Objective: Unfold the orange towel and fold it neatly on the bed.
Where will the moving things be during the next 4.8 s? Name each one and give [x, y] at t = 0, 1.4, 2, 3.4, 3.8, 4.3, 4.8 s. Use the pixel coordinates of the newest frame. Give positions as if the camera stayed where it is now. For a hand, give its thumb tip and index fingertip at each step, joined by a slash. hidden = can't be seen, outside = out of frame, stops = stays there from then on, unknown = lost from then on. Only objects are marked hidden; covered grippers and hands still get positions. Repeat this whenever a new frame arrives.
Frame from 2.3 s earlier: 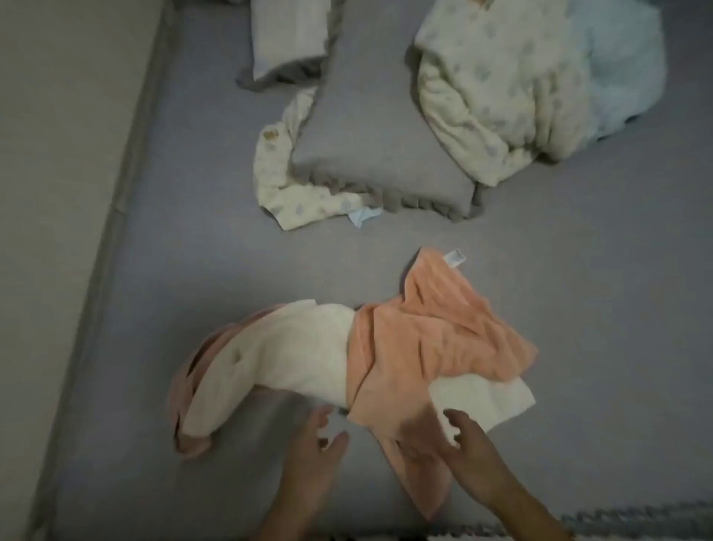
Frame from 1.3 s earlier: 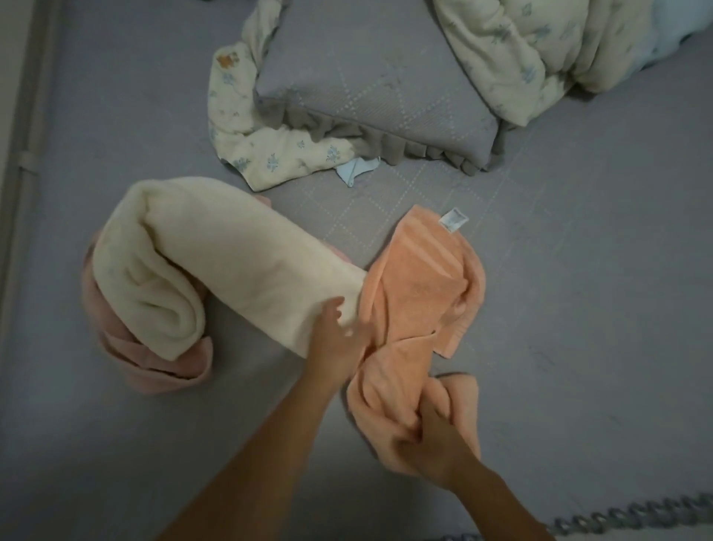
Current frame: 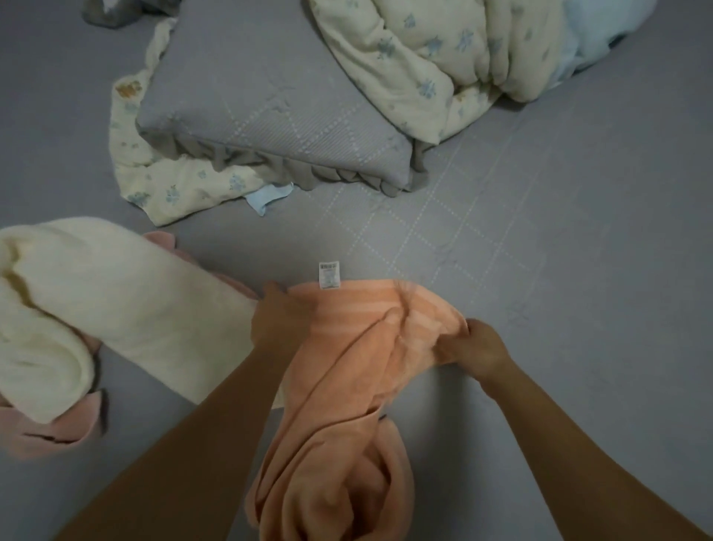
orange towel: [345, 385] [366, 318] [366, 331] [401, 422] [403, 429] [404, 436] [420, 441]
left hand: [303, 297]/[287, 297] [286, 217]/[282, 205] [315, 444]/[304, 441] outside outside outside [320, 468]/[315, 466]
right hand: [439, 342]/[445, 335] [473, 262]/[484, 263] [330, 493]/[349, 450] outside outside outside [512, 466]/[516, 468]

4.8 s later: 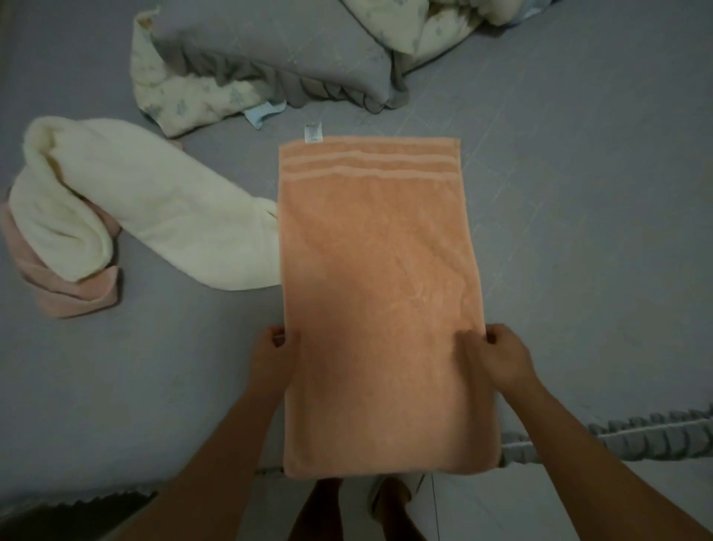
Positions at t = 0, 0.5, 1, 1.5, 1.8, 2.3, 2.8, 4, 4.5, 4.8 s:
orange towel: [384, 307] [378, 290] [379, 252] [378, 272] [377, 275] [380, 303] [386, 282] [378, 197] [376, 206] [376, 192]
left hand: [297, 331]/[294, 333] [282, 169]/[281, 192] [290, 113]/[279, 115] [293, 301]/[287, 310] [300, 404]/[292, 429] [304, 518]/[304, 506] [280, 419]/[283, 397] [287, 76]/[282, 89] [295, 117]/[283, 117] [293, 201]/[278, 198]
right hand: [467, 333]/[472, 340] [456, 203]/[456, 221] [456, 130]/[458, 138] [449, 291]/[468, 262] [461, 377]/[482, 348] [484, 487]/[480, 487] [508, 382]/[495, 375] [457, 95]/[459, 107] [455, 130]/[459, 134] [465, 210]/[468, 214]

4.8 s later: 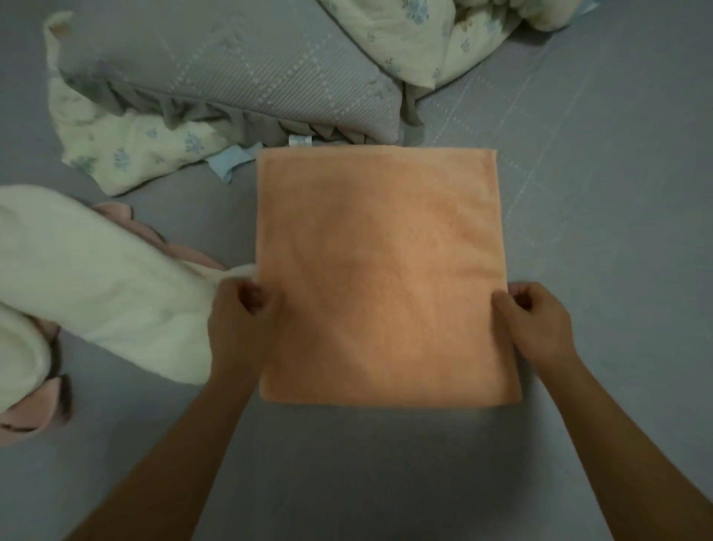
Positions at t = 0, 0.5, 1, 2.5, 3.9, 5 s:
orange towel: [384, 277] [398, 305] [431, 449] [419, 385] [426, 375] [434, 436]
left hand: [276, 294]/[257, 292] [274, 412]/[279, 421] outside [311, 401]/[312, 413] [376, 356]/[354, 326] outside/[360, 514]
right hand: [499, 295]/[502, 301] [555, 408]/[562, 430] outside [540, 386]/[540, 389] [528, 362]/[559, 329] outside

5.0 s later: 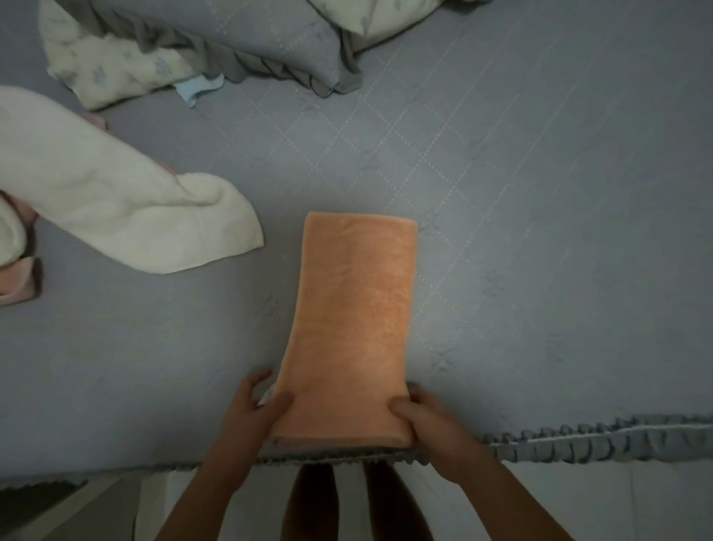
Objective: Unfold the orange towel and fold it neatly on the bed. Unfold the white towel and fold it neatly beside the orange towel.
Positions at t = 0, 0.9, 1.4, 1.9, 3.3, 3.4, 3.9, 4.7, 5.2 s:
orange towel: [351, 329] [361, 290] [364, 313] [175, 353] outside stops
white towel: [100, 190] [100, 190] [100, 190] [100, 190] [123, 243] [182, 266] [211, 315] [270, 300] [281, 298]
left hand: [290, 391]/[277, 371] [315, 277]/[307, 285] [323, 297]/[322, 303] [79, 359]/[91, 351] outside [57, 247]/[26, 224] [108, 283]/[117, 292] [185, 153]/[193, 145] [232, 229]/[226, 222]
right hand: [392, 404]/[387, 397] [402, 265]/[410, 269] [407, 277]/[399, 294] [183, 351]/[200, 329] [44, 330]/[75, 304] [182, 363]/[209, 340] [197, 299]/[208, 259] [300, 198]/[342, 203] [330, 209]/[352, 214]

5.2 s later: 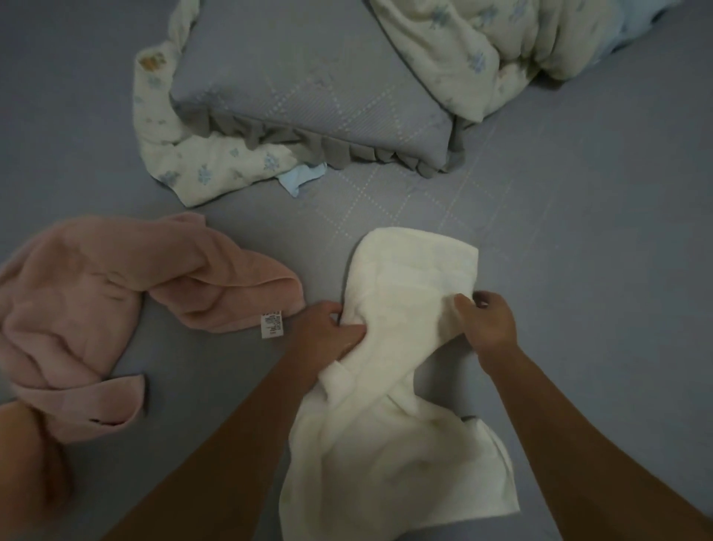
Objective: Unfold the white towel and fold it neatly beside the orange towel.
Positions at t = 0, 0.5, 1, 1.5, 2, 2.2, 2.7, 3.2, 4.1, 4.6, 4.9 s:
white towel: [390, 385] [378, 356] [367, 358] [364, 355] [391, 397] [388, 385] [408, 442] [391, 366] [375, 316] [376, 317] [381, 316]
left hand: [366, 328]/[352, 319] [289, 191]/[289, 184] [286, 321]/[271, 303] [325, 519]/[302, 501] outside outside outside [282, 451]/[284, 436] [251, 231]/[241, 235] [270, 299]/[257, 313] [290, 406]/[288, 399]
right hand: [457, 295]/[471, 295] [501, 229]/[500, 234] [455, 375]/[460, 396] [487, 496]/[485, 483] [567, 534]/[559, 537] outside outside [540, 382]/[525, 382] [483, 209]/[485, 208] [492, 304]/[496, 327] [515, 364]/[511, 367]

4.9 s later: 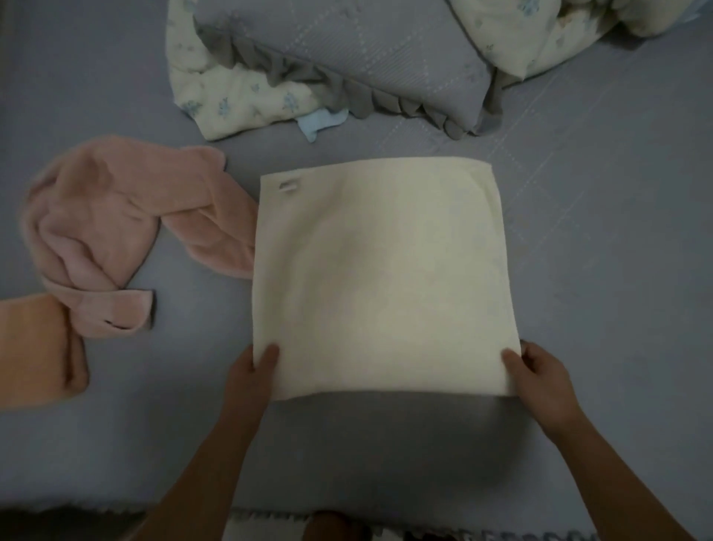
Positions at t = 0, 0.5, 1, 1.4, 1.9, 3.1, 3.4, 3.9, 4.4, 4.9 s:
white towel: [381, 281] [408, 372] [414, 348] [416, 345] [416, 359] [461, 316] [456, 316] [467, 312] [461, 306] [467, 319]
left hand: [275, 348]/[275, 342] [302, 364]/[298, 356] [288, 247]/[286, 243] [316, 362]/[285, 341] [293, 449]/[283, 436] [347, 361]/[345, 359] [339, 318]/[329, 319] [349, 316]/[328, 286] [420, 335]/[400, 293] [381, 329]/[362, 319]
right hand: [505, 352]/[500, 353] [514, 376]/[514, 383] [540, 263]/[543, 270] [521, 358]/[524, 368] [553, 453]/[557, 433] [592, 286]/[591, 279] [554, 277]/[575, 263] [522, 278]/[547, 237] [514, 287]/[518, 242] [501, 337]/[499, 339]

